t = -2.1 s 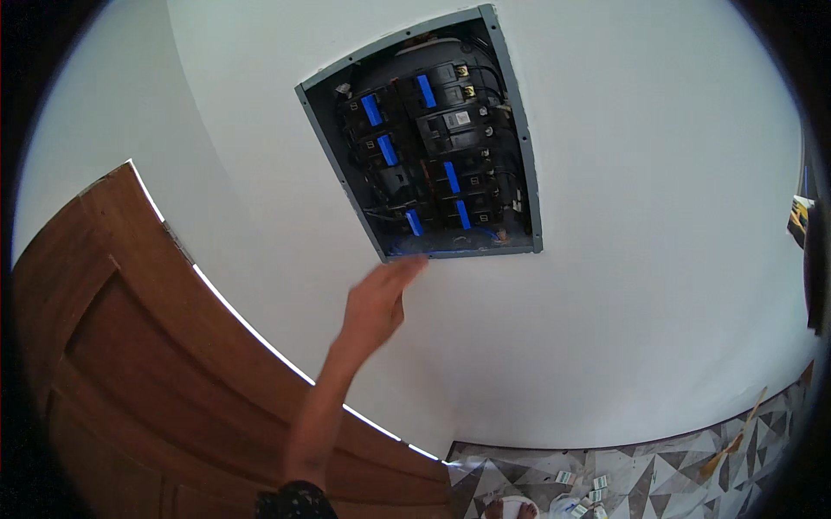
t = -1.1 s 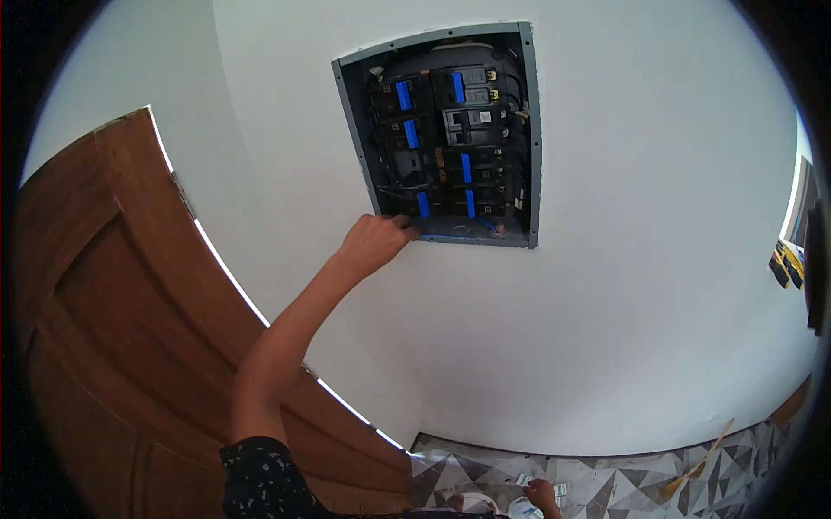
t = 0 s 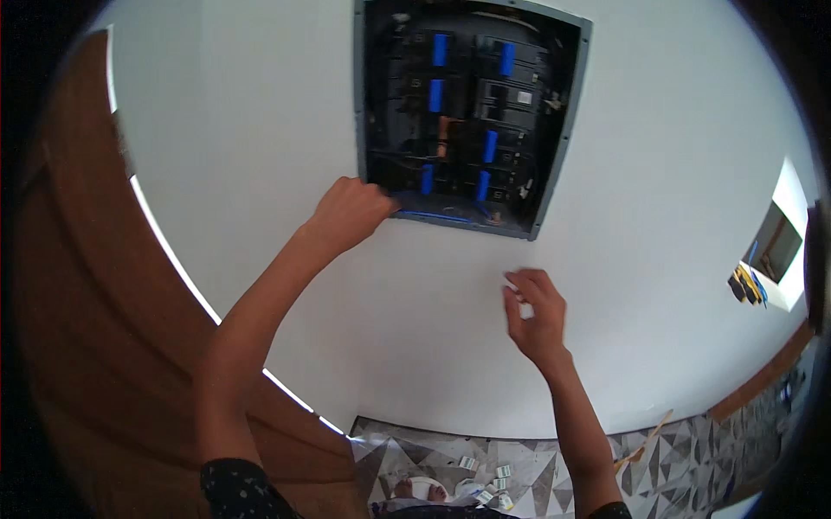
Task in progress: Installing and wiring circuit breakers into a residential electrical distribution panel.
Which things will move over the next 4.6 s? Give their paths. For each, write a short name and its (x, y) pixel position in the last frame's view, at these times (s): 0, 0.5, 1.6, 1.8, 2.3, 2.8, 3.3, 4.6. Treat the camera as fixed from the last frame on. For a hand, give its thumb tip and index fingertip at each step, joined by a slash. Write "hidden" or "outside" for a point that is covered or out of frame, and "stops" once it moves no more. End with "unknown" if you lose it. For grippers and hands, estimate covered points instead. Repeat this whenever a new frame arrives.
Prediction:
blue electrical wires: (410, 213) (416, 215) (421, 213) (426, 212) (411, 217) (415, 218) (394, 229) (396, 213)
left hand: (364, 208)/(391, 206) (371, 204)/(373, 208) (397, 215)/(400, 210) (409, 213)/(410, 204) (373, 227)/(379, 201) (390, 231)/(382, 209) (373, 226)/(373, 214) (385, 219)/(385, 207)
right hand: (511, 289)/(510, 277) (478, 230)/(478, 221) (461, 219)/(461, 214) (471, 213)/(471, 210) (460, 228)/(462, 220) (456, 239)/(456, 233) (419, 264)/(431, 229) (424, 255)/(414, 222)

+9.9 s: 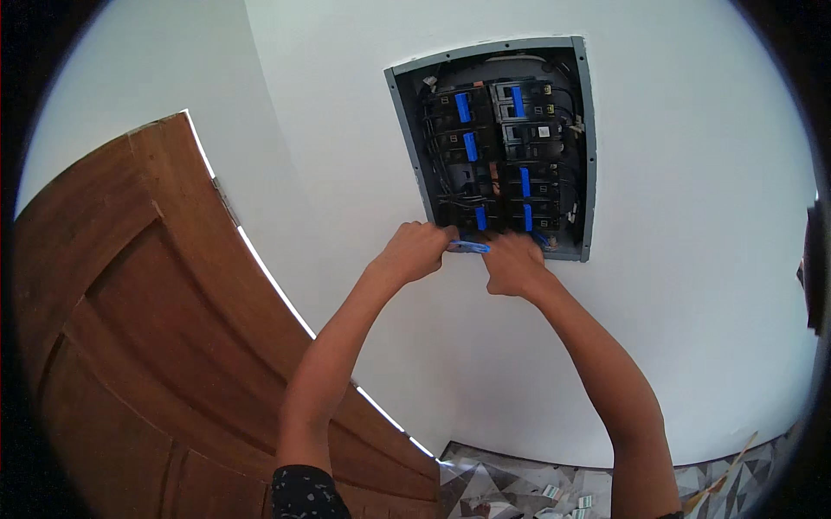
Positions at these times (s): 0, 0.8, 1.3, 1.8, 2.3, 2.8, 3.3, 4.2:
blue electrical wires: (457, 244) (469, 257) (462, 255) (467, 250) (480, 249) (480, 247) (469, 229) (466, 254)
left hand: (439, 247)/(444, 242) (456, 260)/(459, 248) (455, 257)/(456, 249) (455, 252)/(453, 244) (468, 255)/(469, 243) (456, 250)/(456, 243) (460, 238)/(452, 239) (459, 255)/(465, 238)
right hand: (502, 277)/(492, 255) (496, 270)/(485, 244) (492, 262)/(491, 242) (491, 240)/(500, 244) (492, 255)/(491, 236) (495, 263)/(495, 232) stops

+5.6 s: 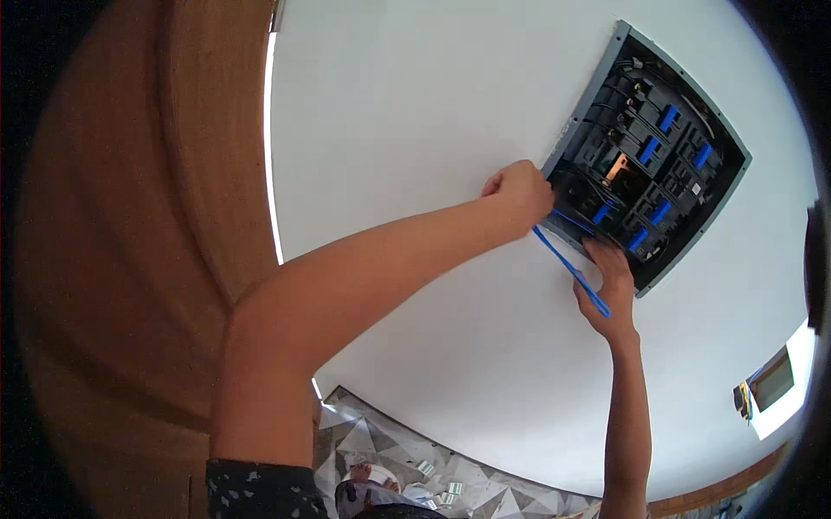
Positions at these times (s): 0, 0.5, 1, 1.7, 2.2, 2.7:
blue electrical wires: (539, 234) (577, 270) (582, 240) (572, 267) (582, 267) (540, 266)
left hand: (501, 208)/(503, 198) (564, 271)/(578, 256) (619, 307)/(634, 301) (574, 311)/(570, 297) (577, 330)/(579, 318) (574, 347)/(594, 340)
right hand: (586, 276)/(590, 245) (599, 308)/(611, 283) (628, 324)/(634, 307) (444, 515)/(444, 504) (382, 467)/(376, 458) (349, 504)/(340, 491)

